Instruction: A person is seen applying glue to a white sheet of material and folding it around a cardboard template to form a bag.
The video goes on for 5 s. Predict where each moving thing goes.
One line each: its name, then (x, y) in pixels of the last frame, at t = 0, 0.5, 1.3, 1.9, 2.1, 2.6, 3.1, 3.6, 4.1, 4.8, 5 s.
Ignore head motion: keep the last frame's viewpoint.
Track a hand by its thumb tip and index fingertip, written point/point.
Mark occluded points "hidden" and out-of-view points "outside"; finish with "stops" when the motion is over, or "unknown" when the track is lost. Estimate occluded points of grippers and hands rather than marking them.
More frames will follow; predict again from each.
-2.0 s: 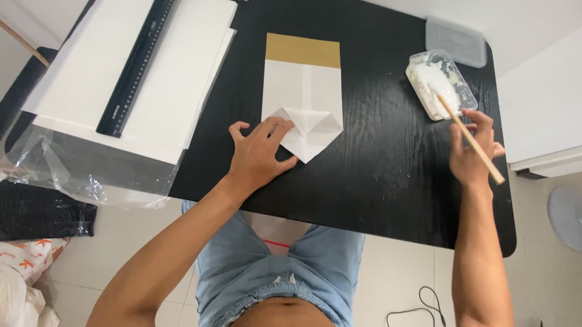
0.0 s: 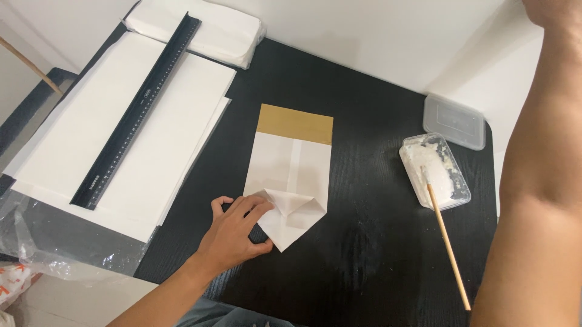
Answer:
left hand: (276, 238)/(274, 208) (276, 237)/(274, 209) (269, 237)/(269, 197) (272, 230)/(267, 183) (271, 230)/(267, 183) (275, 227)/(268, 182) (276, 219)/(268, 181) (277, 218)/(269, 181) (278, 218)/(269, 181) (281, 251)/(276, 208) (292, 267)/(282, 217)

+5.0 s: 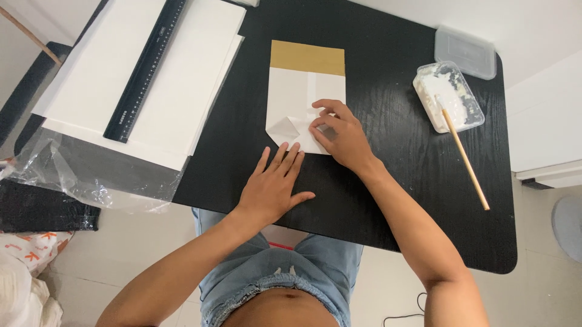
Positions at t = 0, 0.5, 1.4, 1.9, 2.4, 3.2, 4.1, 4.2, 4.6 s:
brown cardboard template: (308, 58) (309, 55) (314, 58) (316, 56) (316, 54) stops
left hand: (315, 195)/(300, 153) (321, 201)/(303, 157) (292, 161)/(294, 139) (281, 143)/(278, 140) (283, 142)/(279, 140) (282, 139)/(281, 130) (315, 178)/(305, 148) (315, 179)/(306, 148) (318, 182)/(309, 145)
right hand: (313, 130)/(314, 128) (312, 127)/(314, 126) (310, 129)/(314, 130) (310, 137)/(314, 137) (310, 144)/(314, 141) (312, 122)/(314, 122) (312, 118)/(315, 119) (312, 119)/(315, 120) (317, 114)/(318, 112)

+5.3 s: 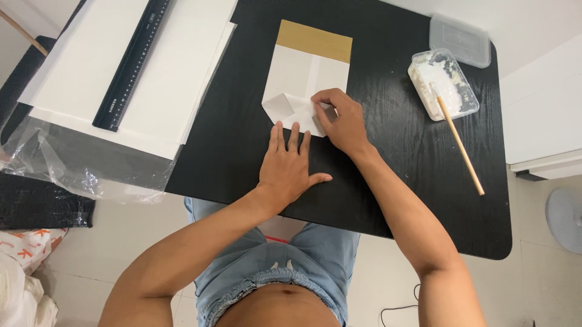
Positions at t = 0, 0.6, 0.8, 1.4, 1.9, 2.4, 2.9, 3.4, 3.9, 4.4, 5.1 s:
left hand: (333, 176)/(307, 134) (335, 177)/(316, 137) (336, 177)/(319, 138) (337, 178)/(321, 139) (333, 178)/(314, 132) (330, 175)/(306, 124) (325, 170)/(306, 117) (325, 168)/(308, 115) (324, 161)/(311, 113) (324, 155)/(312, 110) (284, 96)/(286, 85)
right hand: (318, 104)/(314, 100) (318, 104)/(315, 102) (319, 105)/(315, 103) (318, 105)/(315, 104) (321, 106)/(315, 103) (322, 105)/(317, 102) (323, 107)/(316, 103) (322, 107)/(315, 101) (322, 109)/(315, 102) (323, 109)/(316, 102) (329, 111)/(324, 101)

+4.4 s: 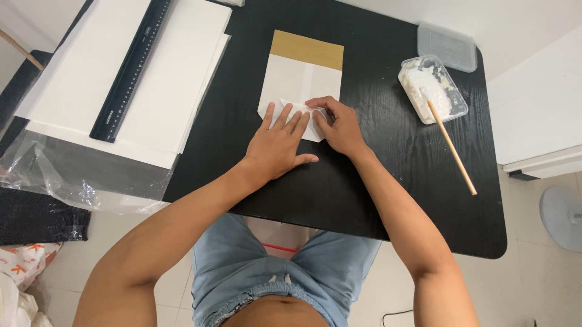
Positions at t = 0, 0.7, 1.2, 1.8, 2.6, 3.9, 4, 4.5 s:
left hand: (320, 157)/(307, 114) (279, 101)/(281, 90) (295, 113)/(290, 108) (290, 114)/(291, 110) (294, 142)/(285, 136) (288, 109)/(291, 106) (288, 110)/(292, 106) (287, 113)/(295, 109)
right hand: (317, 113)/(311, 107) (324, 115)/(319, 106) (330, 118)/(330, 106) (316, 122)/(321, 114) (329, 141)/(328, 140) (324, 128)/(321, 112) (322, 125)/(320, 105) (314, 122)/(314, 98)

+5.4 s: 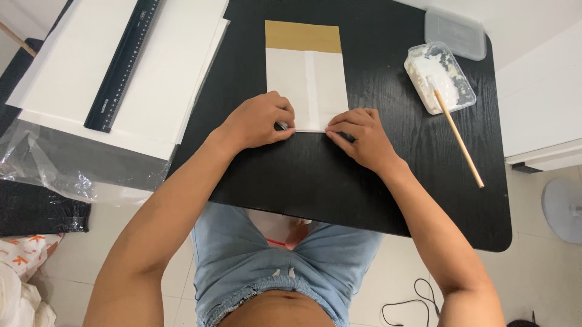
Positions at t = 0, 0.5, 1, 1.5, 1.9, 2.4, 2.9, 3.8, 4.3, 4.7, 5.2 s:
white paper bag: (307, 91) (306, 91) (306, 91) (307, 91) (305, 92) (305, 98) (299, 97) (295, 102) (290, 98) (291, 95) (304, 91)
brown cardboard template: (303, 36) (302, 37) (301, 38) (302, 38) (300, 39) (286, 46) (283, 44) (283, 50) (280, 44) (277, 46) (273, 13)
left hand: (292, 129)/(288, 129) (294, 128)/(287, 126) (295, 128)/(285, 127) (296, 129)/(285, 128) (296, 132)/(285, 132) (308, 145)/(305, 138) (303, 139)/(299, 130) (287, 142)/(289, 135) (281, 137)/(284, 130) (288, 133)/(288, 127) (279, 73)/(264, 52)
right hand: (328, 133)/(330, 132) (329, 136)/(327, 135) (329, 136)/(326, 136) (330, 137)/(326, 135) (332, 135)/(328, 129) (347, 118)/(355, 104) (353, 117)/(355, 100) (348, 118)/(350, 111) (351, 114)/(347, 108) (344, 113)/(334, 114) (349, 114)/(346, 103)

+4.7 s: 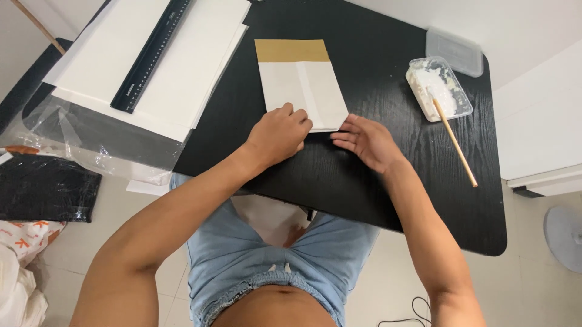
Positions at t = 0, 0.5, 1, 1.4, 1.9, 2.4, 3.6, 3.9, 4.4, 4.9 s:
white paper bag: (304, 96) (316, 93) (305, 78) (308, 80) (304, 84) (302, 95) (386, 62) (338, 33) outside outside
brown cardboard template: (292, 51) (290, 20) (260, 29) (262, 37) (258, 40) (245, 45) (283, 104) stops
black ruler: (158, 35) (158, 35) (158, 35) (158, 35) (158, 35) (158, 35) (158, 35) (177, 14) (145, 5) (134, 8)
left hand: (298, 132)/(299, 126) (296, 72)/(283, 52) (252, 6)/(229, 26) (254, 14)/(235, 39) (249, 17)/(228, 39) (236, 14)/(214, 34) (227, 56)/(230, 50) (184, 43)/(169, 8) (161, 21)/outside (155, 27)/outside
right hand: (352, 116)/(343, 117) (358, 117)/(355, 107) (347, 127)/(343, 124) (350, 120)/(344, 122) (343, 133)/(341, 132) (342, 152)/(344, 154) (419, 101)/(418, 91) (375, 54)/(381, 39) outside outside

